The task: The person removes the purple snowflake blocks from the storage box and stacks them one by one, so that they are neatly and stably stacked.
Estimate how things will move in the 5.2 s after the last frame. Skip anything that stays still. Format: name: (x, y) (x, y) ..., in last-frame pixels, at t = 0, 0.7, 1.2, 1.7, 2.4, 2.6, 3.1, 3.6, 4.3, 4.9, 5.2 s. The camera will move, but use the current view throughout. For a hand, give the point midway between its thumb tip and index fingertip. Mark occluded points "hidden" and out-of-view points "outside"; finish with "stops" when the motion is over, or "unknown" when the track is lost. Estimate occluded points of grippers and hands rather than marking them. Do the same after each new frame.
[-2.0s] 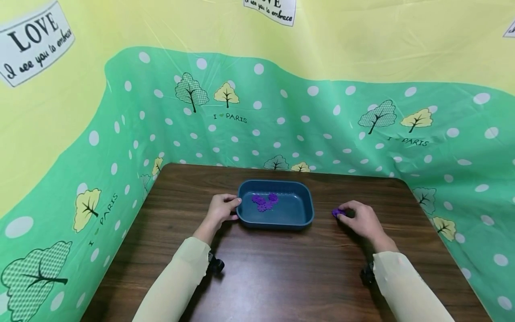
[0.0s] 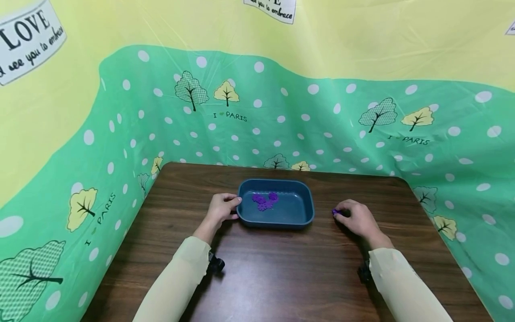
purple snowflake block: (273, 196) (273, 196) (273, 196) (273, 196) (273, 196) (273, 196) (273, 196) (274, 197) (274, 196) (281, 194) (287, 193)
right hand: (345, 213) (344, 203) (330, 195) (307, 192) (286, 196) (283, 197) (280, 199) (281, 201) (280, 199) (283, 197) (289, 196)

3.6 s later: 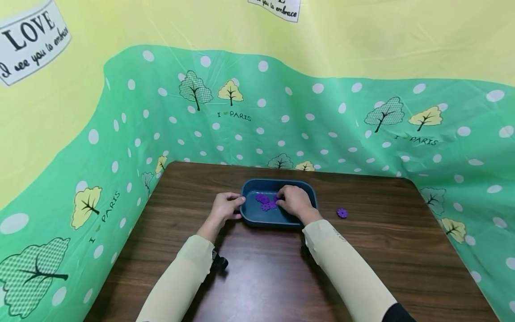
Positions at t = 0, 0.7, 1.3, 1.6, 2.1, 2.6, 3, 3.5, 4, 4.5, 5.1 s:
purple snowflake block: (278, 197) (278, 196) (285, 194) (290, 193) (303, 195) (321, 199) (334, 205) (340, 210) stops
right hand: (284, 201) (284, 199) (287, 197) (293, 196) (309, 197) (329, 201) (343, 206) (351, 212) (353, 215) unknown

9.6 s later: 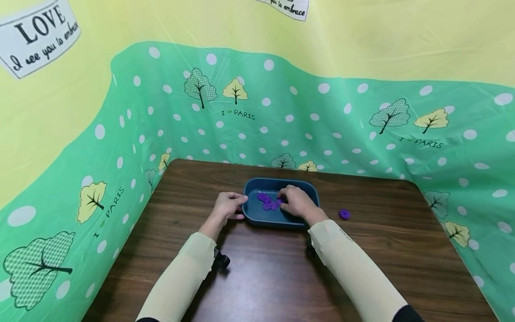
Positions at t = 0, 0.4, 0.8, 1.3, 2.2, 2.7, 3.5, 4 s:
purple snowflake block: (281, 201) (282, 202) (283, 201) (288, 198) (309, 197) (323, 199) (344, 208) (345, 213)
right hand: (287, 202) (288, 203) (289, 203) (294, 200) (317, 199) (332, 202) (355, 211) (357, 216)

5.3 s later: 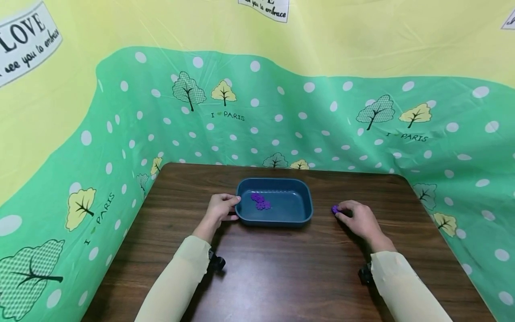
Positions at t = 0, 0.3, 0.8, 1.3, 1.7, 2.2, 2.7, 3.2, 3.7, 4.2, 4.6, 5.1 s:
right hand: (347, 213) (347, 212) (348, 211) (346, 199) (337, 196) (319, 190) (293, 191) (275, 198) (271, 204) (269, 205) stops

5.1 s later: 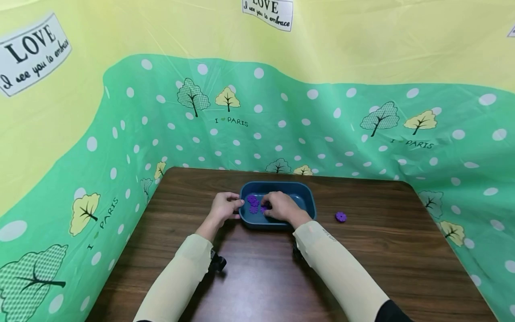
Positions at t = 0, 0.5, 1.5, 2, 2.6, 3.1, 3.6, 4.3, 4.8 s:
purple snowflake block: (262, 208) (265, 208) (288, 202) (306, 201) (326, 204) (338, 209) (341, 215) stops
right hand: (269, 210) (271, 210) (294, 204) (312, 203) (334, 206) (348, 211) (353, 217) stops

